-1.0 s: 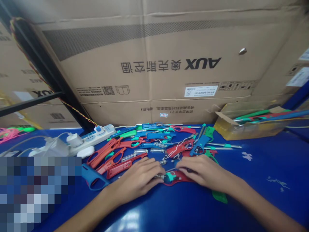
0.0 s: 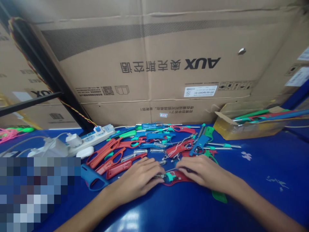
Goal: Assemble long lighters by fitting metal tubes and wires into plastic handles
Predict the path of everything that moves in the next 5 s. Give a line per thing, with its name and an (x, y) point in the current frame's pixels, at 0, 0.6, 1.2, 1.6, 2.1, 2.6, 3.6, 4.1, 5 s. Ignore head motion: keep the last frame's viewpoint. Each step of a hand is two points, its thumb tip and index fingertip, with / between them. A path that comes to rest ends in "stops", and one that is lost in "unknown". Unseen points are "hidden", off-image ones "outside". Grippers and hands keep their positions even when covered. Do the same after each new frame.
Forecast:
left hand: (164, 181)/(165, 178) (163, 180)/(164, 176) (165, 182)/(165, 176) (163, 181)/(168, 176) (164, 184)/(169, 178) (163, 182)/(168, 175) (169, 190)/(170, 179) (169, 187)/(170, 179) (169, 184)/(170, 178)
right hand: (182, 172)/(177, 172) (182, 166)/(178, 169) (182, 166)/(176, 168) (182, 167)/(175, 168) (181, 172)/(181, 174) (182, 170)/(178, 171) (178, 180)/(171, 181) (178, 181)/(171, 183) (179, 179)/(170, 184)

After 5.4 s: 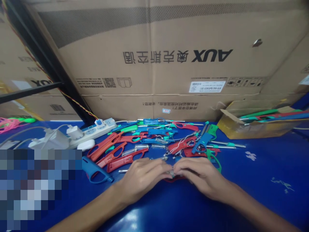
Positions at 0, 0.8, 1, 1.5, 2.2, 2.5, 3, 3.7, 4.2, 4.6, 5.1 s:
red long lighter body with metal tube: (171, 177) (171, 176) (170, 174) (170, 176) (168, 175) (162, 176) stops
clear lighter fuel tank: (170, 172) (171, 171) (173, 170) (176, 167) (184, 175) (174, 176) (176, 168) stops
left hand: (169, 176)/(173, 171) (171, 176)/(173, 167) (169, 180)/(175, 171) (168, 172)/(171, 159) (165, 166)/(167, 164) (166, 167)/(167, 166) (165, 168)/(167, 170) (164, 168)/(167, 170) (165, 168)/(166, 170) (164, 168)/(165, 171) (165, 169)/(168, 173)
right hand: (179, 172)/(173, 177) (178, 173)/(169, 162) (176, 179)/(168, 164) (180, 174)/(171, 165) (186, 181)/(181, 178) (176, 183)/(170, 177) (177, 173)/(175, 168) (178, 171)/(175, 166) (178, 171)/(175, 166) (177, 171)/(175, 168) (177, 172)/(174, 170)

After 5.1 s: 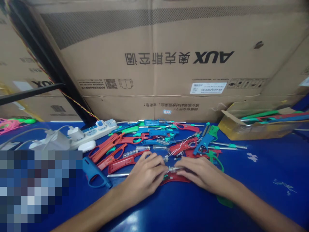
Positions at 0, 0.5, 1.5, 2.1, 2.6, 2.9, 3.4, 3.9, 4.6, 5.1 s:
clear lighter fuel tank: (177, 169) (178, 167) (178, 169) (178, 170) (178, 171) (178, 171) (183, 168) (184, 172) (185, 174) (184, 175)
left hand: (167, 171)/(169, 175) (167, 168)/(168, 169) (166, 169)/(166, 173) (167, 170)/(166, 174) (167, 170)/(167, 174) (167, 169)/(166, 173) (162, 169)/(161, 169) (162, 171)/(164, 172) (168, 182)/(168, 174) (168, 182)/(169, 174)
right hand: (179, 174)/(175, 171) (181, 171)/(176, 167) (180, 174)/(176, 170) (180, 176)/(176, 173) (179, 177)/(175, 172) (179, 176)/(176, 172) (184, 172)/(182, 169) (187, 174)/(183, 173) (189, 177)/(184, 177) (185, 178)/(175, 178)

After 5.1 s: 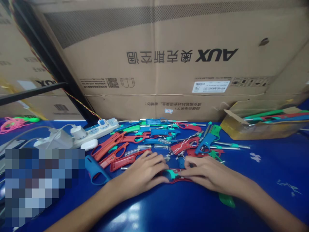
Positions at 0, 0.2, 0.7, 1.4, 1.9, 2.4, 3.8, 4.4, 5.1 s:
red plastic handle cover: (185, 145) (185, 145) (185, 145) (185, 145) (196, 137) (244, 165) (182, 172) (181, 171) (179, 172)
left hand: (170, 181)/(170, 173) (168, 181)/(169, 172) (161, 165)/(162, 165) (148, 145)/(150, 147) (172, 220)/(177, 231) (172, 208)/(176, 228) (162, 174)/(164, 166) (160, 172)/(163, 165) (156, 171)/(160, 165)
right hand: (187, 178)/(176, 177) (187, 177)/(178, 174) (198, 149)/(191, 146) (192, 151)/(185, 150) (200, 140)/(204, 144) (238, 156)/(232, 169) (196, 177)/(192, 165) (195, 177)/(191, 164) (194, 177)/(189, 164)

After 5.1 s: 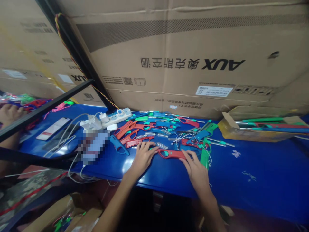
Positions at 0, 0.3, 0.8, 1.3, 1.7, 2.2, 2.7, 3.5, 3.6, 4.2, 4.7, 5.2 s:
red long lighter body with metal tube: (165, 153) (164, 153) (164, 153) (165, 154) (165, 154) (164, 166) (163, 183) (168, 179) (169, 179) (171, 172) (165, 169) (157, 168)
red plastic handle cover: (172, 154) (172, 154) (172, 154) (172, 155) (172, 155) (173, 173) (169, 199) (173, 194) (173, 195) (176, 185) (171, 178) (164, 171)
left hand: (157, 151)/(160, 148) (156, 151)/(160, 147) (156, 151)/(159, 148) (157, 150)/(160, 148) (158, 151)/(160, 150) (156, 157)/(160, 157) (159, 169)/(164, 170) (169, 159)/(173, 161) (169, 161)/(174, 165) (168, 156)/(177, 170) (161, 155)/(169, 160) (152, 167)/(154, 178)
right hand: (182, 158)/(181, 150) (181, 158)/(181, 150) (181, 158)/(181, 151) (181, 159)/(181, 152) (180, 159)/(181, 152) (176, 179)/(175, 175) (167, 185)/(167, 200) (171, 184)/(174, 203) (171, 183)/(174, 202) (170, 182)/(171, 195) (166, 179)/(172, 183) (173, 179)/(171, 170)

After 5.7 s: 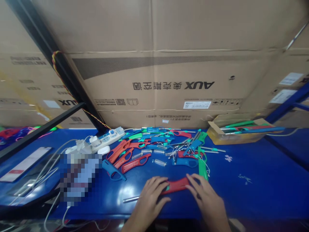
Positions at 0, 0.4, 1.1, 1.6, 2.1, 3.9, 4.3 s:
red plastic handle cover: (175, 186) (173, 182) (174, 182) (174, 182) (172, 182) (169, 183) hidden
left hand: (169, 197)/(171, 184) (165, 188)/(168, 182) (166, 190)/(168, 182) (166, 190)/(167, 183) (161, 189)/(166, 182) unknown
right hand: (192, 187)/(188, 175) (240, 178)/(244, 180) (245, 179)/(247, 182) unknown

